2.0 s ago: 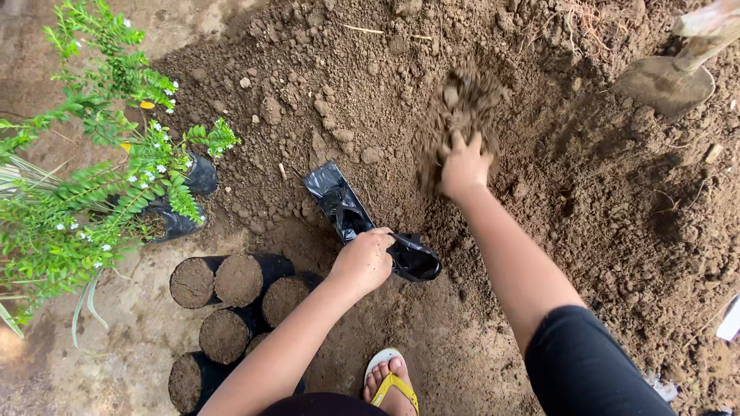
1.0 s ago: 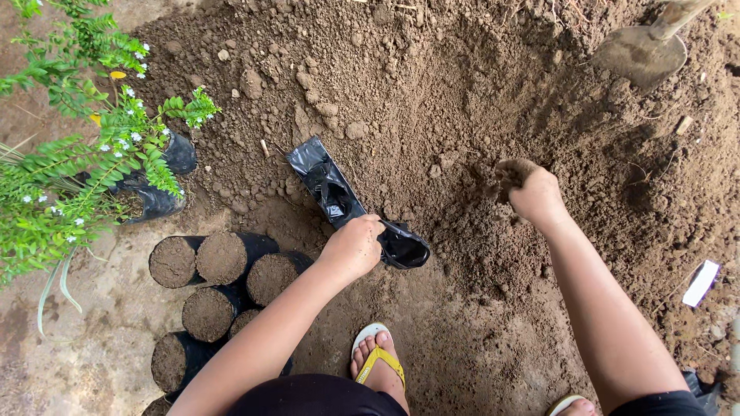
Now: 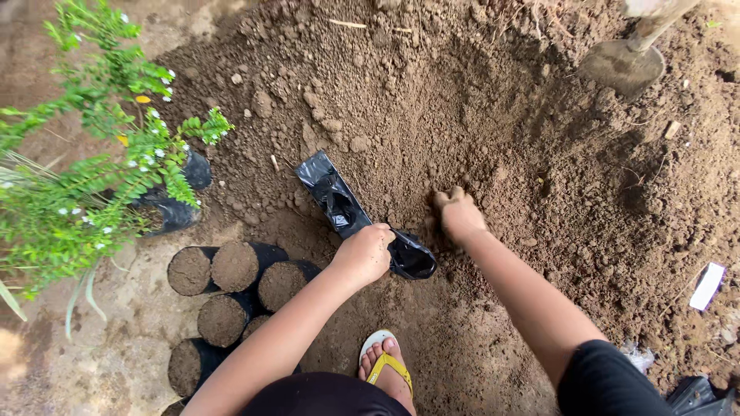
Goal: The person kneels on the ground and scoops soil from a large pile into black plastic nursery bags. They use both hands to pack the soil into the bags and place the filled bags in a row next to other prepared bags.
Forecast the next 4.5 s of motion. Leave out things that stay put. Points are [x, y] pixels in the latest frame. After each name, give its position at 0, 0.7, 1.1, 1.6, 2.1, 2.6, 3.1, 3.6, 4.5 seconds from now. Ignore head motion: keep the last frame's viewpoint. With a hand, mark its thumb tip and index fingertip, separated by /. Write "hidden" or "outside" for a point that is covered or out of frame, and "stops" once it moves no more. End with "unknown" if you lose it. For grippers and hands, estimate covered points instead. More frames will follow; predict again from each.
black plastic nursery bag: [410, 257] [412, 251] [405, 262] [404, 259] [412, 264] [415, 268] [427, 275] [427, 274] [416, 268]
left hand: [388, 250]/[394, 253] [404, 226]/[394, 239] [398, 238]/[390, 246] [400, 236]/[397, 241] [404, 245]/[399, 252] [406, 245]/[398, 254] [424, 250]/[414, 262] [421, 250]/[415, 259] [400, 251]/[400, 255]
right hand: [449, 210]/[441, 203] [478, 201]/[497, 201] [508, 219]/[514, 220] [509, 208]/[516, 212] [456, 203]/[464, 183] [489, 198]/[512, 191] [524, 210]/[529, 211] [524, 186]/[520, 184] [518, 211]/[519, 224]

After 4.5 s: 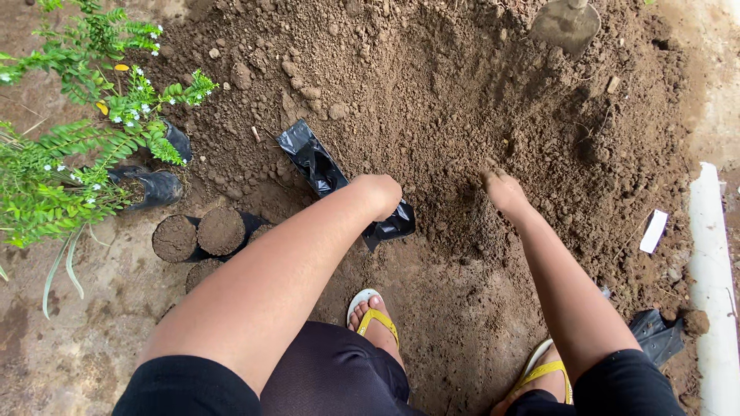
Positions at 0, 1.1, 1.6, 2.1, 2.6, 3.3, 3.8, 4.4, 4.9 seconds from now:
black plastic nursery bag: [393, 222] [393, 201] [397, 189] [400, 181] [405, 201] [383, 199] [378, 200] [376, 203] [372, 207]
left hand: [378, 207]/[378, 211] [379, 187]/[379, 193] [385, 174]/[381, 184] [387, 170]/[384, 178] [385, 184]/[380, 198] [367, 189]/[366, 193] [358, 192]/[358, 198] [357, 195]/[359, 199] [356, 198]/[357, 203]
right hand: [483, 168]/[485, 183] [471, 164]/[489, 165] [422, 131]/[432, 94] [457, 166]/[454, 154] [475, 189]/[479, 177] [434, 174]/[448, 177] [418, 215]/[413, 206] [450, 169]/[464, 177] [432, 148]/[431, 144]

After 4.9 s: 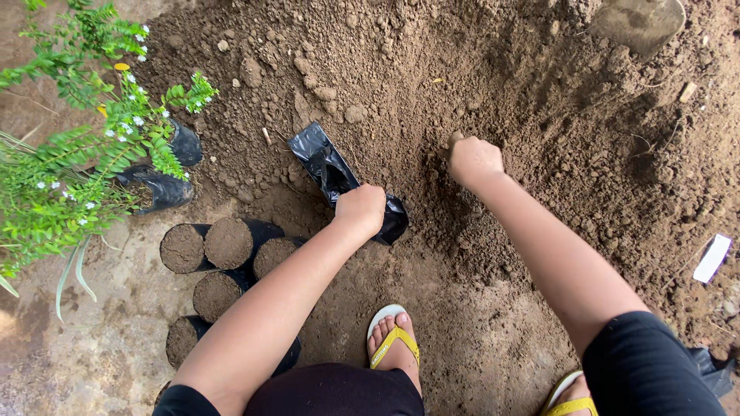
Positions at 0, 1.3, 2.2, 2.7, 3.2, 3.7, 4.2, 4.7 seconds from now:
black plastic nursery bag: [391, 220] [401, 230] [400, 236] stops
left hand: [373, 209]/[374, 214] [381, 220]/[381, 222] [384, 220]/[386, 222] [388, 222]/[381, 225] [382, 221]/[382, 220] [384, 217]/[388, 223] [385, 220]/[382, 232] [387, 223]/[381, 233]
right hand: [460, 156]/[459, 150] [520, 202]/[510, 201] [528, 185]/[537, 194] [506, 183]/[506, 174] [486, 191]/[504, 203] [428, 246]/[421, 232] [490, 177]/[497, 175] [505, 200]/[515, 191]

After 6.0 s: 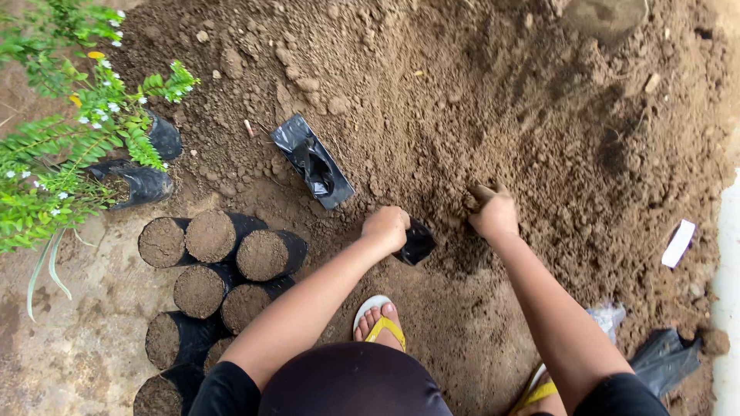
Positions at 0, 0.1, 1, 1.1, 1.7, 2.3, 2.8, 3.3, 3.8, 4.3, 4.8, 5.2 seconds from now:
black plastic nursery bag: [415, 242] [424, 240] [433, 212] [432, 208] [409, 198] [414, 208] [428, 221] [432, 219] [417, 222] [420, 227] [431, 225] [440, 221]
left hand: [399, 233]/[405, 238] [406, 230]/[405, 240] [409, 230]/[419, 202] [412, 230]/[423, 198] [396, 225]/[396, 193] [406, 235]/[401, 202] [413, 245]/[415, 214] [419, 235]/[422, 201] [420, 240]/[414, 212] [404, 231]/[397, 234] [413, 246]/[414, 205] [429, 255]/[422, 205]
right hand: [474, 222]/[475, 201] [477, 217]/[482, 195] [421, 223]/[428, 218] [425, 214]/[430, 202] [413, 296]/[403, 279] [437, 226]/[436, 218] [444, 214]/[437, 174] [452, 183]/[459, 167] [421, 205]/[425, 201] [432, 227]/[441, 202] [457, 240]/[477, 192] [479, 216]/[492, 194]

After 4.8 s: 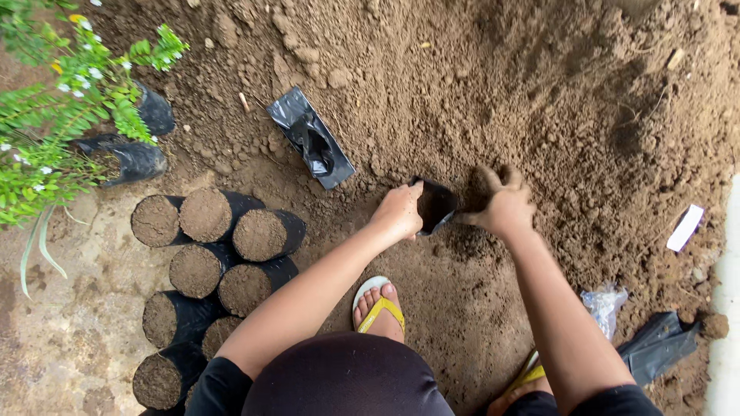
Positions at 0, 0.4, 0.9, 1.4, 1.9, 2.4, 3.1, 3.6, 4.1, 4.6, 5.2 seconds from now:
black plastic nursery bag: [435, 206] [445, 201] [431, 203] [433, 200] [435, 201] [433, 204] [419, 202] [428, 201] [432, 203] [428, 202] [419, 202]
left hand: [416, 227]/[417, 185] [433, 236]/[427, 184] [445, 218]/[426, 197] [434, 223]/[427, 187] [427, 238]/[419, 190] [419, 211]/[424, 192] [408, 213]/[413, 182] [410, 217]/[407, 186] [413, 220]/[410, 185] [411, 217]/[413, 188] [408, 214]/[403, 184]
right hand: [461, 221]/[482, 171] [484, 197]/[498, 174] [430, 189]/[431, 169] [430, 193]/[433, 185] [454, 232]/[501, 195] [468, 180]/[479, 155] [430, 203]/[419, 191] [447, 177]/[444, 170] [463, 211]/[472, 179] [438, 192]/[438, 164] [407, 208]/[425, 201]

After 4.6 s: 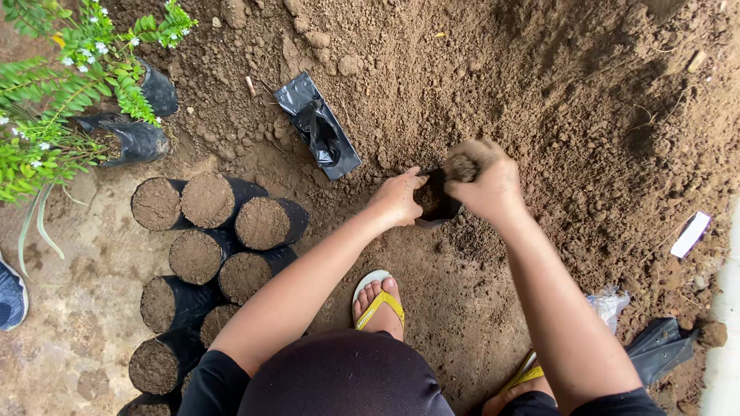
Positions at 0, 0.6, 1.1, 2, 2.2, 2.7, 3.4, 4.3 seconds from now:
black plastic nursery bag: [436, 196] [426, 196] [429, 197] [442, 210] [440, 211] [440, 194] [432, 205] [427, 207]
left hand: [418, 211]/[421, 182] [414, 208]/[410, 177] [418, 214]/[413, 183] [417, 223]/[427, 194] [416, 230]/[427, 191] [416, 208]/[422, 173] [414, 227]/[414, 192] [407, 219]/[411, 186]
right hand: [448, 187]/[449, 158] [415, 202]/[433, 195] [432, 190]/[423, 173] [463, 211]/[464, 194] [457, 212]/[458, 193] [464, 210]/[457, 207] [488, 208]/[491, 212] [463, 191]/[504, 144]

